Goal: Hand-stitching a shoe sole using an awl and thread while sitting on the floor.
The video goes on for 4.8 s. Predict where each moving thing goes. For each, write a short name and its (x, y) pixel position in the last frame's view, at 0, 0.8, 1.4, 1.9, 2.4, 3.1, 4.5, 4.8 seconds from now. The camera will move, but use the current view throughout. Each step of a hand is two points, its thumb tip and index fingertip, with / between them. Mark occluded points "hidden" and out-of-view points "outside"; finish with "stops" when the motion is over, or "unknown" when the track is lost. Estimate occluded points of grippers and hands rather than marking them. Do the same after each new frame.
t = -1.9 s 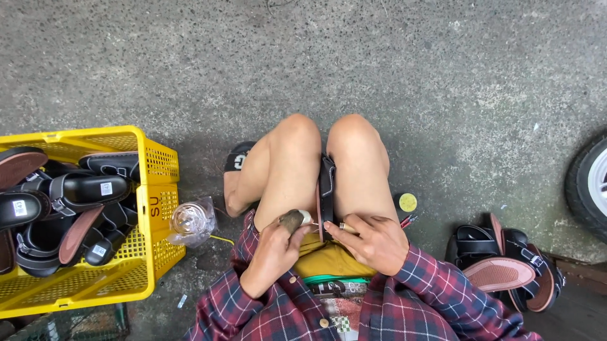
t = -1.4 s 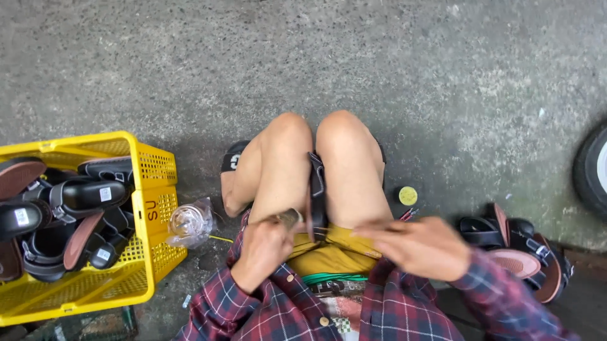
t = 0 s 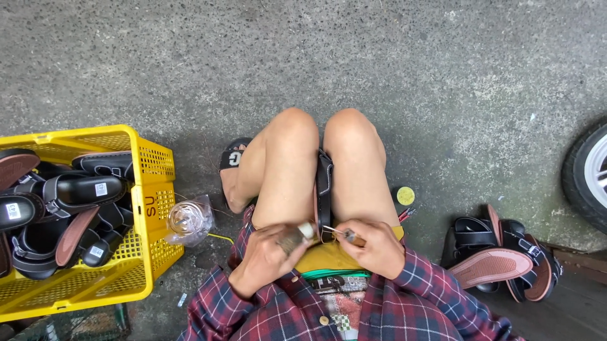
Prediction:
black sandal with pink sole: (323, 194) (336, 204) (334, 198) (332, 196) (336, 197) (331, 207) (330, 201) (330, 201)
wooden-handled stitching awl: (349, 236) (352, 250) (354, 229) (352, 226) (349, 244) (358, 241) (355, 254) (357, 253)
thin brown stitching thread: (321, 234) (301, 204) (321, 226) hidden hidden (323, 243) (330, 251) (332, 247)
left hand: (306, 240)/(303, 234) (268, 148)/(273, 161) (328, 252)/(320, 201) (340, 245)/(322, 214) (306, 268)/(316, 262) (315, 249)/(313, 237) (312, 266)/(310, 260) (308, 251)/(305, 245)
right hand: (341, 240)/(340, 231) (344, 251)/(342, 242) (362, 236)/(340, 222) (353, 237)/(339, 225) (347, 255)/(336, 239) (374, 254)/(348, 238) (342, 260)/(344, 245) (349, 252)/(345, 244)

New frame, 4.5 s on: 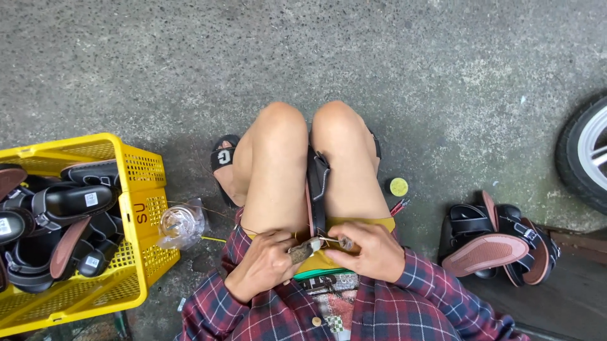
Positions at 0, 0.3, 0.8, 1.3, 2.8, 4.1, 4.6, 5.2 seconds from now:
black sandal with pink sole: (317, 191) (317, 191) (320, 202) (326, 201) (318, 198) (319, 201) (314, 197) (314, 197)
wooden-handled stitching awl: (344, 243) (346, 243) (354, 252) (344, 248) (339, 224) hidden (368, 236) (330, 242)
thin brown stitching thread: (321, 242) (322, 238) (310, 236) (279, 205) (251, 200) (330, 233) (332, 239) (311, 246)
left hand: (302, 258)/(300, 253) (297, 244)/(295, 238) (289, 210)/(296, 218) (229, 149)/(238, 163) (326, 254)/(310, 215) (310, 242)/(311, 231) (304, 235)/(297, 228) (300, 247)/(290, 250)
right hand: (332, 250)/(333, 235) (338, 243)/(333, 234) (337, 253)/(335, 249) (335, 246)/(333, 241) (349, 235)/(326, 228) (379, 242)/(355, 231) (354, 250)/(352, 238) (329, 243)/(325, 232)

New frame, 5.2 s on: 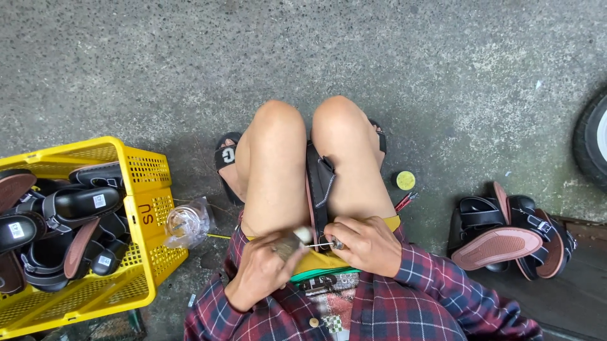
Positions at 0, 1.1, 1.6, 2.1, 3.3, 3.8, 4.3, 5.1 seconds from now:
wooden-handled stitching awl: (335, 243) (352, 223) (334, 215) (334, 216) (325, 225) (333, 225) (331, 218) (333, 217)
thin brown stitching thread: (316, 246) (314, 244) (302, 217) (304, 216) hidden hidden hidden hidden
left hand: (304, 248)/(295, 251) (307, 256)/(305, 250) (293, 191)/(296, 207) (300, 191)/(299, 206) (311, 257)/(291, 215) (311, 254)/(296, 205) (312, 252)/(297, 204) (316, 247)/(299, 228)
right hand: (334, 244)/(330, 233) (337, 237)/(339, 224) (324, 230)/(326, 222) (326, 232)/(327, 225) (316, 244)/(310, 224) (333, 237)/(310, 221) (342, 233)/(312, 220) (346, 231)/(320, 221)

